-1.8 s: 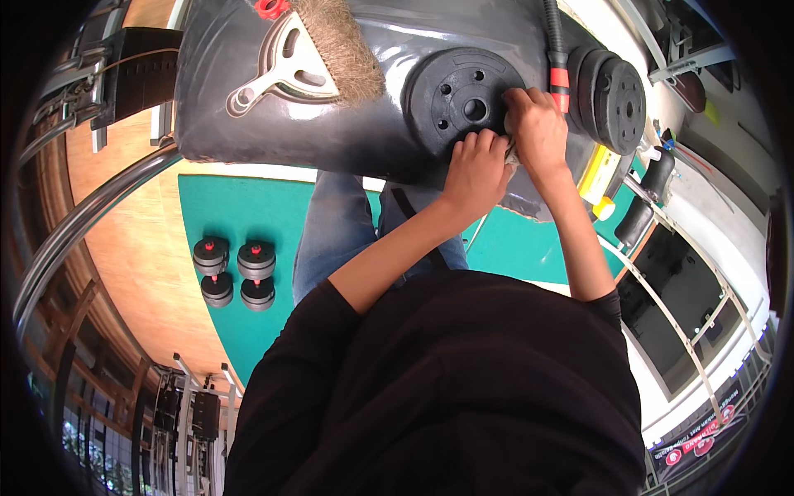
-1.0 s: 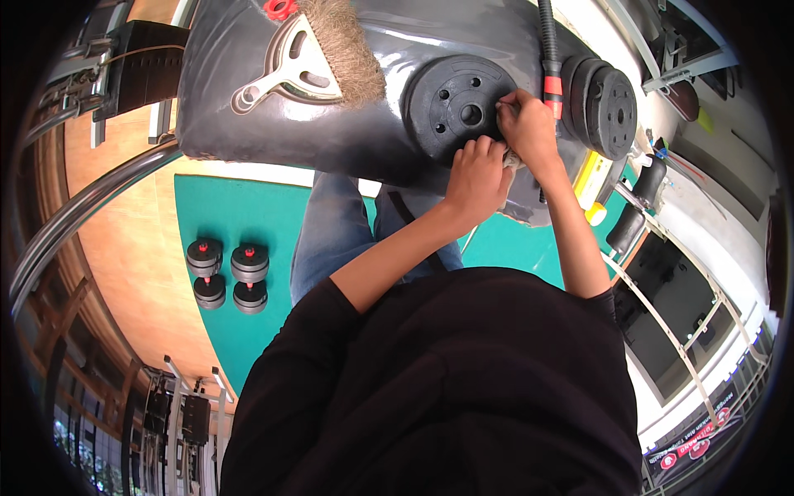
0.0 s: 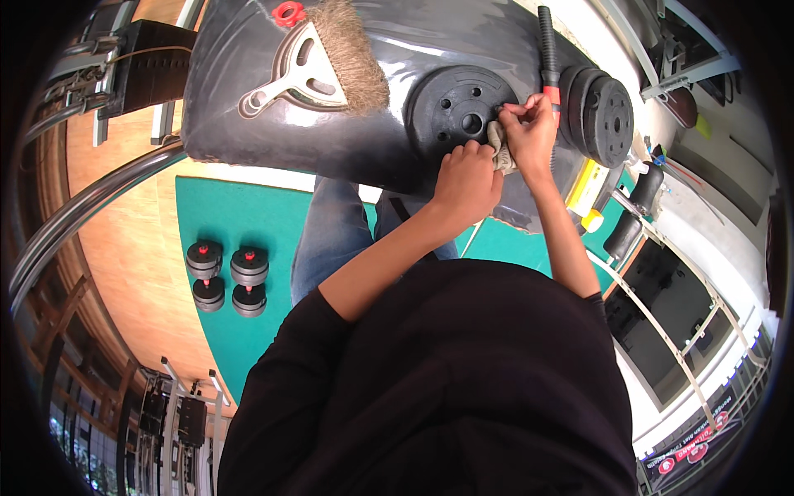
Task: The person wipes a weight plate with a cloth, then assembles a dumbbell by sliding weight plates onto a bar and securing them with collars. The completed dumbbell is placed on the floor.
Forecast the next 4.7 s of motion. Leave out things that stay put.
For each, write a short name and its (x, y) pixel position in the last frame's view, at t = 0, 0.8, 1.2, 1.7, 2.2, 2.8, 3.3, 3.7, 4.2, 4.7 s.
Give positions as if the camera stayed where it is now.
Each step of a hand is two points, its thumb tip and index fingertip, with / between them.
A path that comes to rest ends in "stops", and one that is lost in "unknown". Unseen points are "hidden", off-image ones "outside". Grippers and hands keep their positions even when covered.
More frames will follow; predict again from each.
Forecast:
beige cloth: (500, 146) (524, 123) (437, 164) (491, 149) (473, 185) (485, 172) (473, 226) (472, 217) (474, 217) (481, 214)
left hand: (499, 175)/(487, 154) (437, 168)/(420, 132) (403, 135)/(400, 135) (396, 127)/(400, 120) (468, 181)/(468, 170) (475, 152)/(462, 148) (490, 192)/(477, 208) (488, 176)/(482, 197) (485, 171)/(483, 196) (486, 166)/(489, 191)
right hand: (506, 111)/(525, 106) (532, 111)/(550, 99) (427, 186)/(439, 150) (485, 166)/(491, 130) (447, 214)/(517, 164) (535, 175)/(525, 166) (509, 160)/(498, 163) (496, 151)/(494, 146) (500, 152)/(500, 142) (491, 145)/(497, 142)

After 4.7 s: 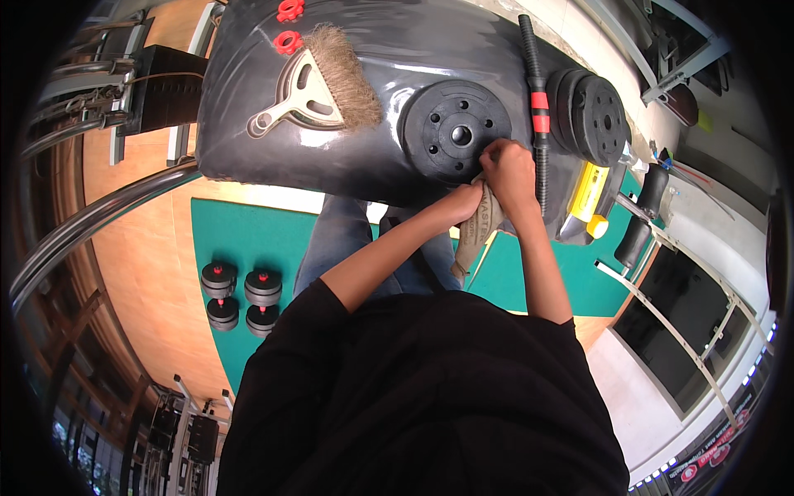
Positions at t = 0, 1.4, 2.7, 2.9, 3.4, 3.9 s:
beige cloth: (480, 223) (493, 228) (498, 222) (491, 220) (466, 135) (497, 174)
left hand: (482, 176)/(488, 202) (492, 179)/(514, 197) (503, 190)/(501, 205) (500, 168)/(501, 187) (384, 132)/(393, 143) (396, 139)/(405, 150)
right hand: (485, 155)/(491, 151) (493, 163)/(495, 158) (532, 187)/(521, 183) (502, 201)/(511, 181) (446, 141)/(459, 110) (498, 185)/(515, 153)

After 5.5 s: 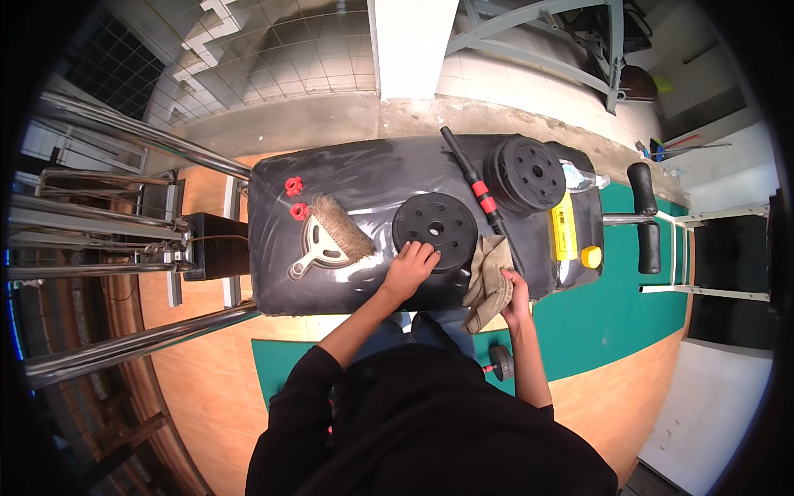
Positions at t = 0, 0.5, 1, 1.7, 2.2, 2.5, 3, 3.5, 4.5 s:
black weight plate: (435, 231) (429, 232) (432, 230) (425, 232) (417, 233) (408, 231) (404, 232) (442, 248) (546, 175)
beige cloth: (489, 280) (423, 189) (433, 265) (438, 239) (530, 261) (592, 226) (573, 216) (590, 219) (590, 219)
left hand: (429, 268)/(436, 254) (416, 263)/(400, 254) (389, 256)/(400, 250) (388, 247)/(396, 250) (408, 258)/(366, 255) (405, 248)/(365, 262) (391, 247)/(389, 257) (426, 263)/(413, 269) (521, 184)/(491, 197)
right hand: (504, 269)/(491, 264) (426, 204)/(428, 188) (430, 280)/(421, 265) (433, 255)/(435, 239) (540, 246)/(530, 241) (614, 211)/(608, 213) (583, 203)/(603, 205) (466, 244)/(459, 255) (545, 190)/(549, 201)

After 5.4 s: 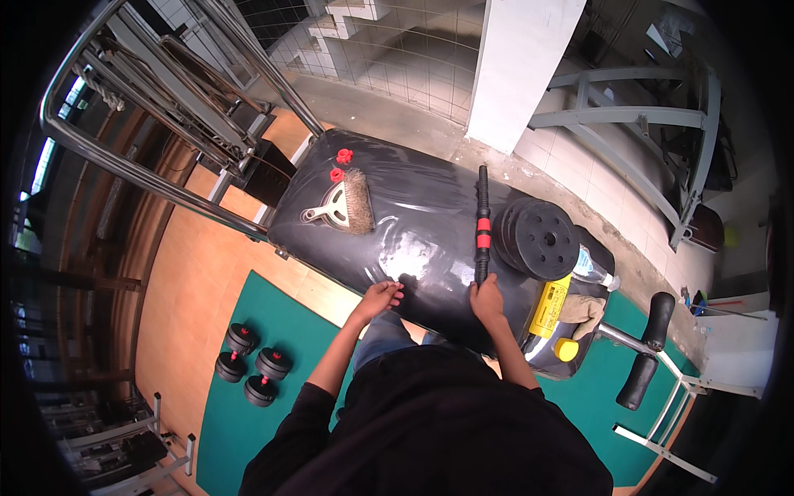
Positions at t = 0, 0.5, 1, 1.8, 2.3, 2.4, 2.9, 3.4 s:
black and red dumbbell bar: (484, 233) (314, 219) (236, 253) (274, 246) (269, 251) (274, 236) (268, 243) (256, 198)
cream hand brush: (344, 205) (344, 205) (352, 196) (345, 167) (293, 226) (336, 168) (313, 181) (334, 211)
left hand: (398, 283)/(402, 288) (356, 265)/(357, 261) (263, 291)/(267, 292) (286, 297)/(288, 296) (279, 290)/(288, 288) (276, 282)/(291, 283) (262, 288)/(273, 286) (291, 249)/(292, 241)
right hand: (474, 283)/(488, 278) (354, 298)/(358, 266) (345, 219)/(338, 210) (343, 149)/(346, 146) (300, 196)/(305, 189) (342, 145)/(348, 145) (328, 149)/(334, 145) (338, 166)/(335, 179)

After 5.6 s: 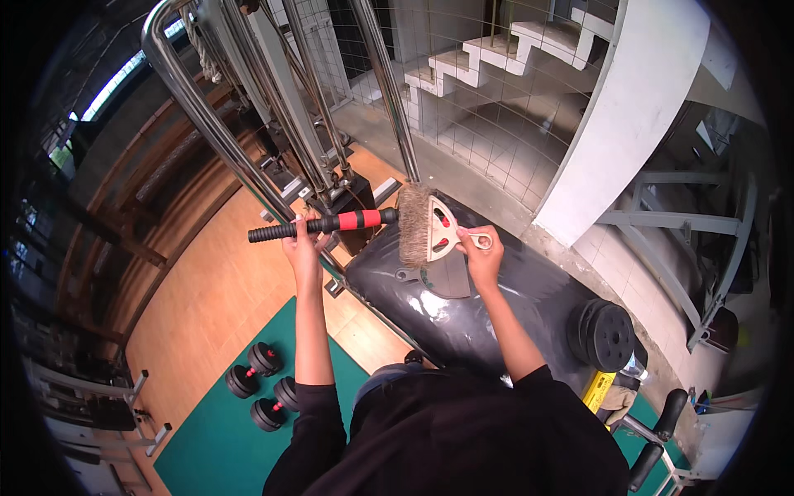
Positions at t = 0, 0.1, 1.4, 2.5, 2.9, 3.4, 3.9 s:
black and red dumbbell bar: (359, 219) (358, 220) (333, 258) (326, 287) (491, 292) (525, 318) (512, 308)
cream hand brush: (432, 228) (452, 229) (516, 267) (439, 269) stops
left hand: (300, 212)/(304, 216) (298, 216)/(302, 220) (289, 278)/(297, 278) (286, 308)/(284, 314) (446, 315)/(445, 305) (493, 348)/(485, 350) (491, 332)/(479, 343)
right hand: (455, 228)/(462, 229) (476, 229)/(483, 230) (545, 267)/(542, 275) (398, 282)/(411, 273) (505, 275)/(497, 282) (530, 309)/(527, 313) (622, 369)/(616, 377)

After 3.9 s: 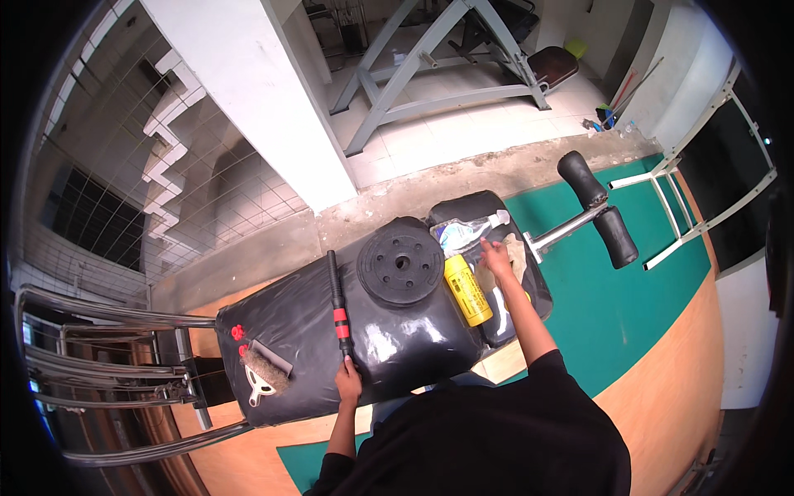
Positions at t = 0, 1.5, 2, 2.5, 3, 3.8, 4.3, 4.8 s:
black and red dumbbell bar: (341, 322) (336, 322) (338, 344) (322, 353) (320, 347) (307, 316) (350, 351) (385, 336)
clear spray bottle: (465, 233) (456, 367) (399, 419) (385, 414) (369, 416) (373, 420) (403, 395) (466, 361)
left hand: (348, 356)/(356, 367) (337, 360)/(347, 370) (320, 385)/(333, 388) (321, 401)/(310, 395) (314, 395)/(319, 386) (312, 370)/(305, 363) (331, 396)/(322, 385) (359, 382)/(350, 371)
right hand: (480, 239)/(488, 244) (464, 315)/(461, 292) (370, 397)/(383, 395) (363, 382)/(374, 380) (335, 395)/(351, 394) (340, 404)/(353, 401) (382, 362)/(398, 368) (471, 314)/(476, 304)

